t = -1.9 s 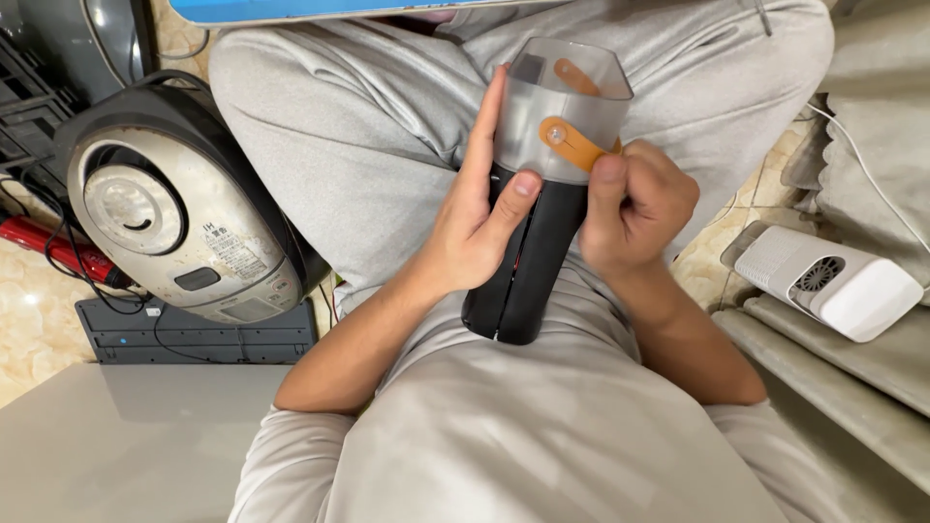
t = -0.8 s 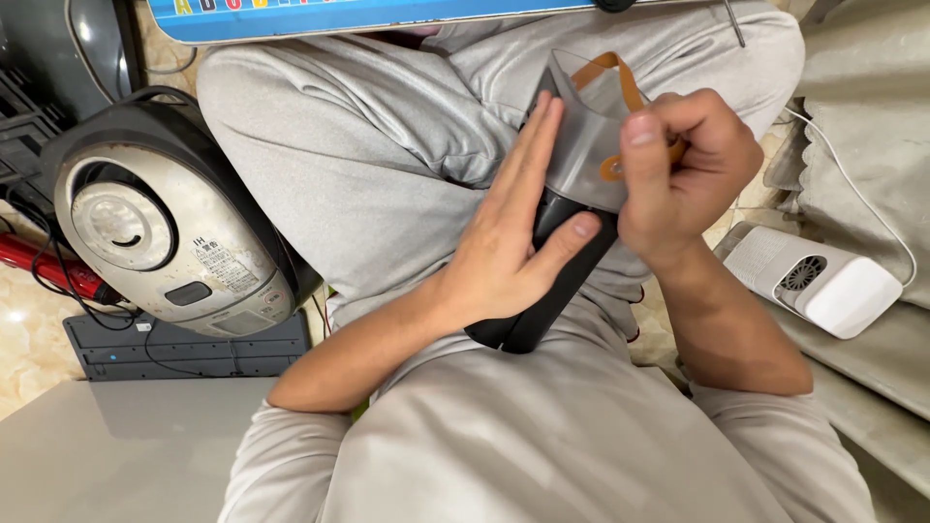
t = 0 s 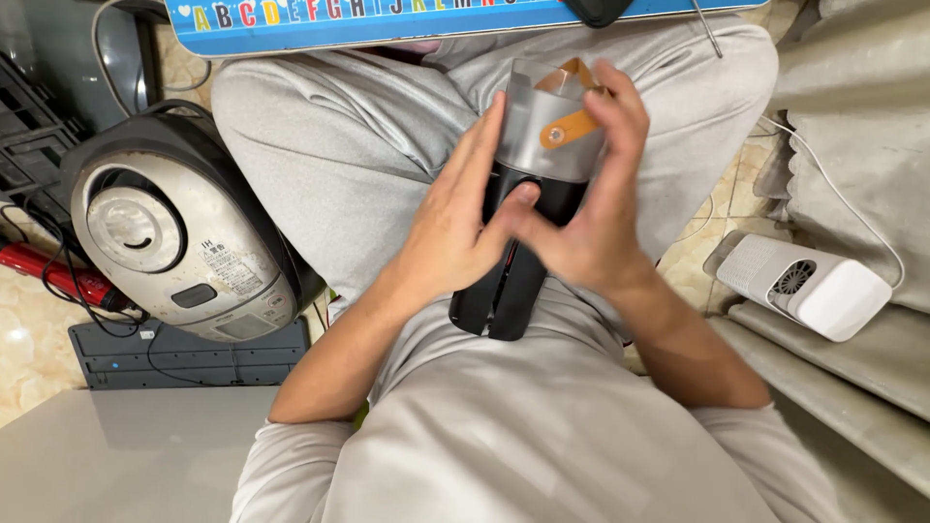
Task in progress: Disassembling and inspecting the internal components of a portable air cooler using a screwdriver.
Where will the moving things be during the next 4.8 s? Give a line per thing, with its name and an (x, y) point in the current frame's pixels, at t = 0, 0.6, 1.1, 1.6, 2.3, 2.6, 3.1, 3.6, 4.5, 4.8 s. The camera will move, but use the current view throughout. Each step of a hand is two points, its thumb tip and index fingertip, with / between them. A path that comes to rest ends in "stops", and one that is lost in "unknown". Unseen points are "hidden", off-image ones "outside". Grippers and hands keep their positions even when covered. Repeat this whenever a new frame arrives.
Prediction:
translucent water tank with control panel and orange strap: (552, 122) (516, 119) (520, 115) (538, 120) (560, 117) (642, 116) (762, 120) (714, 151) (708, 153) (699, 150)
black square rear housing frame: (480, 254) (461, 248) (459, 238) (475, 253) (472, 227) (488, 221) (518, 219) (484, 227) (325, 181) (336, 187)
black square front housing frame: (532, 261) (537, 251) (539, 245) (548, 259) (560, 259) (557, 239) (588, 217) (552, 191) stops
black caged fan unit: hidden (501, 259) (500, 254) (515, 255) (525, 240) (533, 219) (551, 206) (548, 188) stops
left hand: (525, 197)/(505, 100) (495, 185)/(461, 97) (497, 169)/(471, 82) (522, 191)/(494, 92) (510, 213)/(464, 115) (510, 240)/(478, 155) (535, 244)/(525, 224) (501, 248)/(504, 198) (254, 204)/(263, 222) (277, 196)/(250, 170)
right hand: (500, 199)/(587, 96) (511, 238)/(554, 100) (515, 231)/(561, 91) (540, 137)/(557, 138) (571, 124)/(610, 141) (776, 110)/(777, 96) outside/(883, 196) (850, 273)/(806, 254) (817, 226)/(802, 244) (817, 220)/(799, 235)

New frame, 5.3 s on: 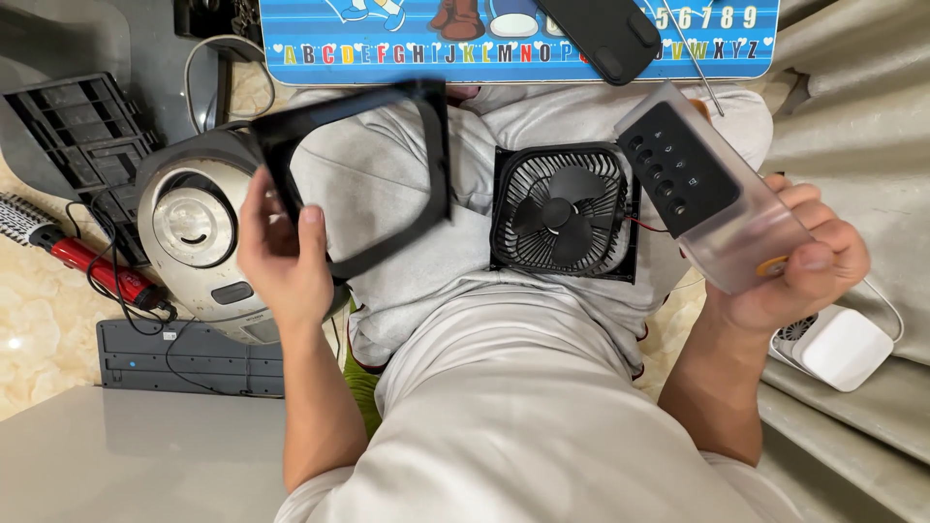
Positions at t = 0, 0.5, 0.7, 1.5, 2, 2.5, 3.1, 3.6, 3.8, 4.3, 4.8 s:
translucent water tank with control panel and orange strap: (709, 189) (711, 193) (716, 200) (715, 183) (859, 192) (879, 207) (892, 222) (883, 225) (833, 210) (751, 190) (754, 194)
black square rear housing frame: (360, 177) (324, 55) (358, 19) (396, 25) stops
black square front housing frame: (565, 212) (565, 212) (565, 212) (563, 207) (505, 200) (511, 207) (558, 220) (512, 175) (557, 184) (583, 184) (590, 172)
black caged fan unit: (561, 212) (561, 212) (561, 212) (558, 209) (568, 218) (677, 239) (625, 249) (632, 246) (627, 245) (595, 197) (595, 197)
left hand: (312, 211)/(267, 174) (404, 144)/(402, 97) (421, 88)/(424, 43) (499, 186)/(492, 179) (463, 196)/(472, 179) (562, 246)/(547, 210) (580, 258)/(584, 213) (463, 249)/(469, 207) (505, 271)/(514, 239) (551, 297)/(574, 277) (557, 293)/(585, 276)
right hand: (811, 248)/(793, 271) (810, 252)/(794, 276) (814, 256)/(796, 282) (834, 254)/(796, 272) (869, 275)/outside outside outside outside (921, 353)/(911, 347) (800, 346)/(777, 327) (769, 343)/(755, 324)

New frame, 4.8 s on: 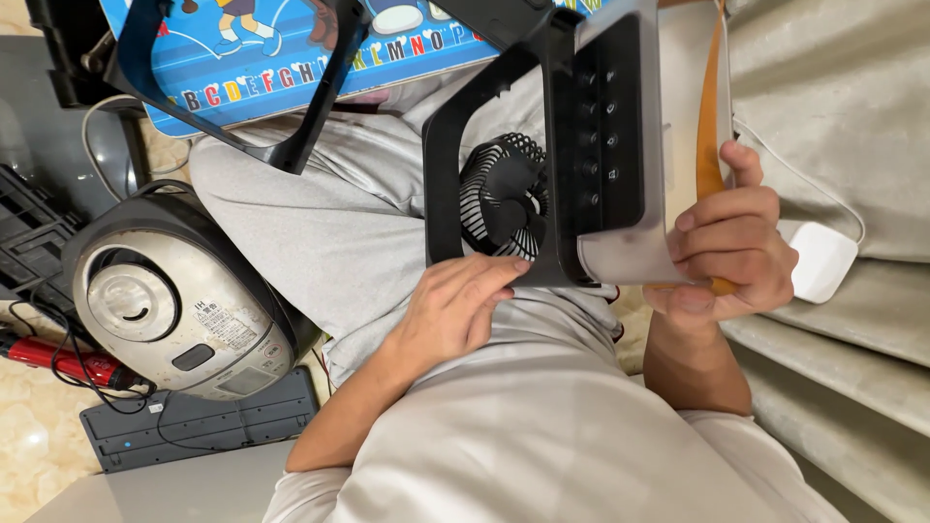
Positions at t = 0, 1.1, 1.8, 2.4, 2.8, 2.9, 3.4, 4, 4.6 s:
translucent water tank with control panel and orange strap: (651, 145) (567, 159) (559, 221) (560, 284) (545, 290) (546, 287) (547, 262) (556, 228) (504, 222)
black square front housing frame: (509, 157) (467, 177) (431, 177) (423, 161) (422, 165) (423, 159) (434, 157) (445, 157) (435, 106)
left hand: (504, 285)/(521, 263) (523, 242)/(501, 254) (504, 270)/(490, 216) (436, 298)/(510, 250) (435, 289)/(508, 232) (434, 286)/(509, 232) (460, 259)/(510, 201) (485, 222)/(496, 156) (490, 282)/(417, 180)
right hand: (694, 292)/(689, 272) (632, 228)/(656, 174) (608, 228)/(625, 195) (611, 332)/(631, 234) (586, 308)/(609, 235) (586, 301)/(610, 233) (607, 285)/(609, 206) (629, 209)/(603, 151) (583, 248)/(557, 163)

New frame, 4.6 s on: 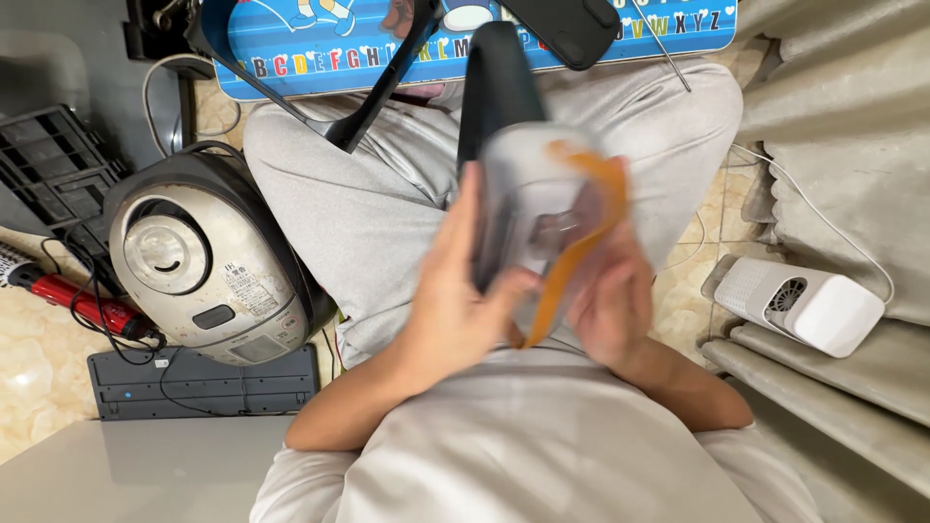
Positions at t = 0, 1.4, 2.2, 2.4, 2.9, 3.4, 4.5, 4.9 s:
translucent water tank with control panel and orange strap: (549, 225) (317, 255) (318, 245) (327, 241) (389, 207) (498, 136) (572, 141) (582, 159)
black square front housing frame: (501, 102) (422, 145) (447, 150) (467, 155) (507, 208) (523, 249) (553, 253) (558, 264)
black caged fan unit: hidden (587, 259) (658, 278) (660, 270) (638, 276) (575, 265) (574, 276) (582, 289)
left hand: (527, 283)/(472, 171) (260, 252)/(321, 178) (255, 233)/(333, 161) (263, 223)/(348, 158) (324, 168)/(396, 165) (470, 101)/(504, 109) (485, 178)/(483, 159) (504, 203)/(497, 151)
right hand: (628, 262)/(607, 176) (640, 286)/(640, 205) (732, 321)/(717, 206) (756, 294)/(731, 185) (678, 242)/(630, 168) (612, 222)/(589, 173) (594, 250)/(604, 196) (598, 271)/(612, 207)

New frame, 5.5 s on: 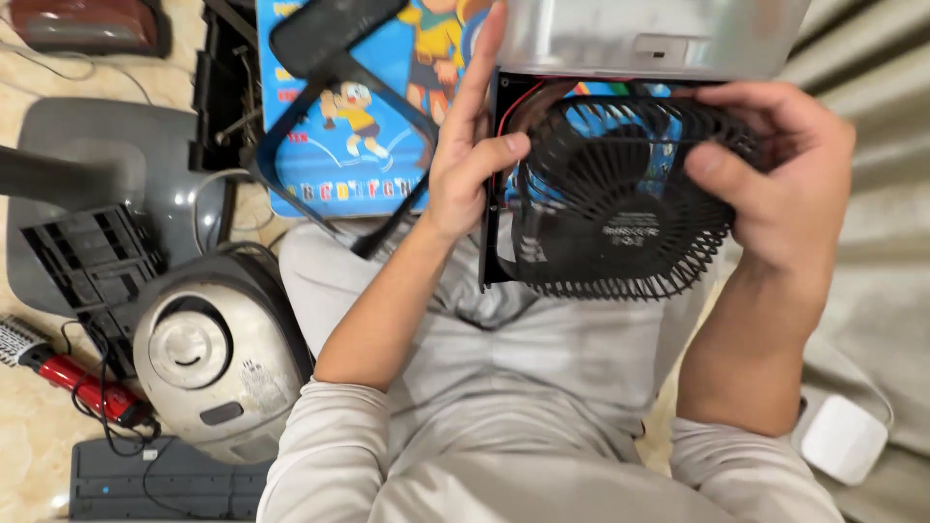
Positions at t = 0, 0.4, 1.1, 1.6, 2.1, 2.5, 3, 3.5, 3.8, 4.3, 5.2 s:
translucent water tank with control panel and orange strap: (647, 32) outside (580, 3) (578, 8) (578, 11) (577, 16) (588, 10) outside outside outside outside
black square front housing frame: (589, 174) (562, 120) (564, 121) (562, 123) (562, 125) (565, 131) (567, 131) (568, 123) (542, 114) (509, 110) (533, 114)
black caged fan unit: (632, 199) (596, 137) (602, 132) (599, 134) (600, 137) (594, 131) (585, 137) (574, 144) (547, 128) (507, 139) (540, 125)
left hand: (520, 156)/(507, 30) (480, 108)/outside (485, 139)/(454, 7) (486, 140)/(453, 15) (488, 143)/(458, 18) (481, 132)/(448, 26) (478, 144)/(439, 39) (513, 162)/(433, 31) (464, 144)/(368, 31) (408, 153)/(330, 48) (479, 133)/(384, 6)
right hand: (693, 165)/(715, 93) (656, 73)/(665, 20) (662, 62)/(660, 29) (663, 59)/(655, 29) (672, 56)/(661, 34) (653, 61)/(648, 30) (635, 57)/(639, 35) (625, 58)/(628, 43) (631, 100)/(654, 19) (629, 149)/(651, 39) (600, 163)/(646, 10)

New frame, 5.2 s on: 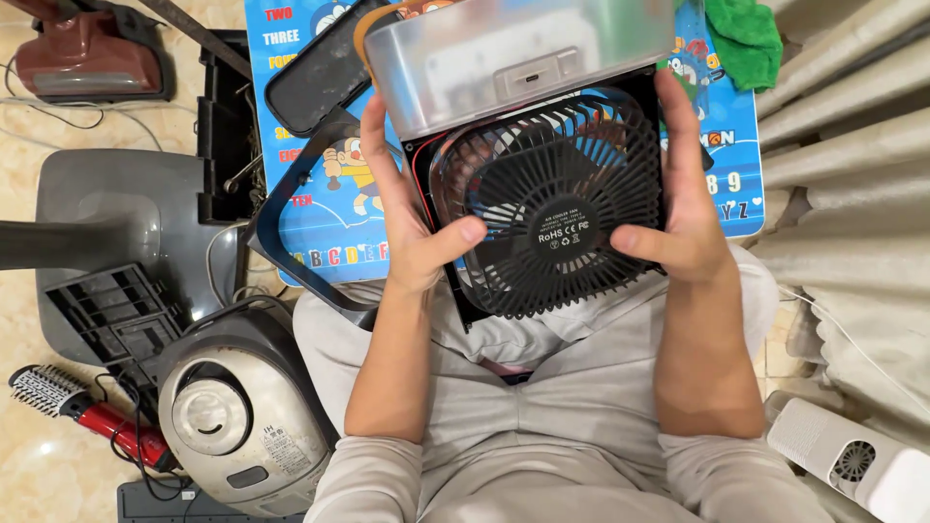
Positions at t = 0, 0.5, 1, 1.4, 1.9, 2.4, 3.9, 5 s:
translucent water tank with control panel and orange strap: (516, 61) (475, 51) (169, 50) (172, 54) (350, 42) (508, 70) (450, 75) (427, 92)
black square rear housing frame: (346, 218) (346, 218) (346, 218) (346, 218) (346, 218) (346, 218) (249, 230) (486, 212)
black square front housing frame: (541, 196) (530, 177) (378, 151) (384, 152) (458, 169) (530, 213) (474, 197) (456, 212)
black caged fan unit: (549, 208) (529, 184) (341, 152) (356, 153) (455, 177) (539, 213) (472, 193) (456, 211)
black oblong base plate with four pads: hidden hidden (556, 172) (595, 126) (688, 42) (674, 70) stops
left hand: (483, 226)/(378, 96) (381, 151)/(430, 142) (207, 181)/(245, 138) (213, 196)/(197, 164) (287, 173)/(352, 150) (411, 151)/(427, 129) (313, 376)/(294, 353) (469, 343)/(478, 317)
right hand: (616, 241)/(661, 76) (584, 223)/(633, 60) (556, 241)/(585, 149) (600, 190)/(637, 121) (680, 90)/(706, 67) (659, 159)/(594, 131) (555, 146)/(548, 125) (578, 179)/(564, 153)

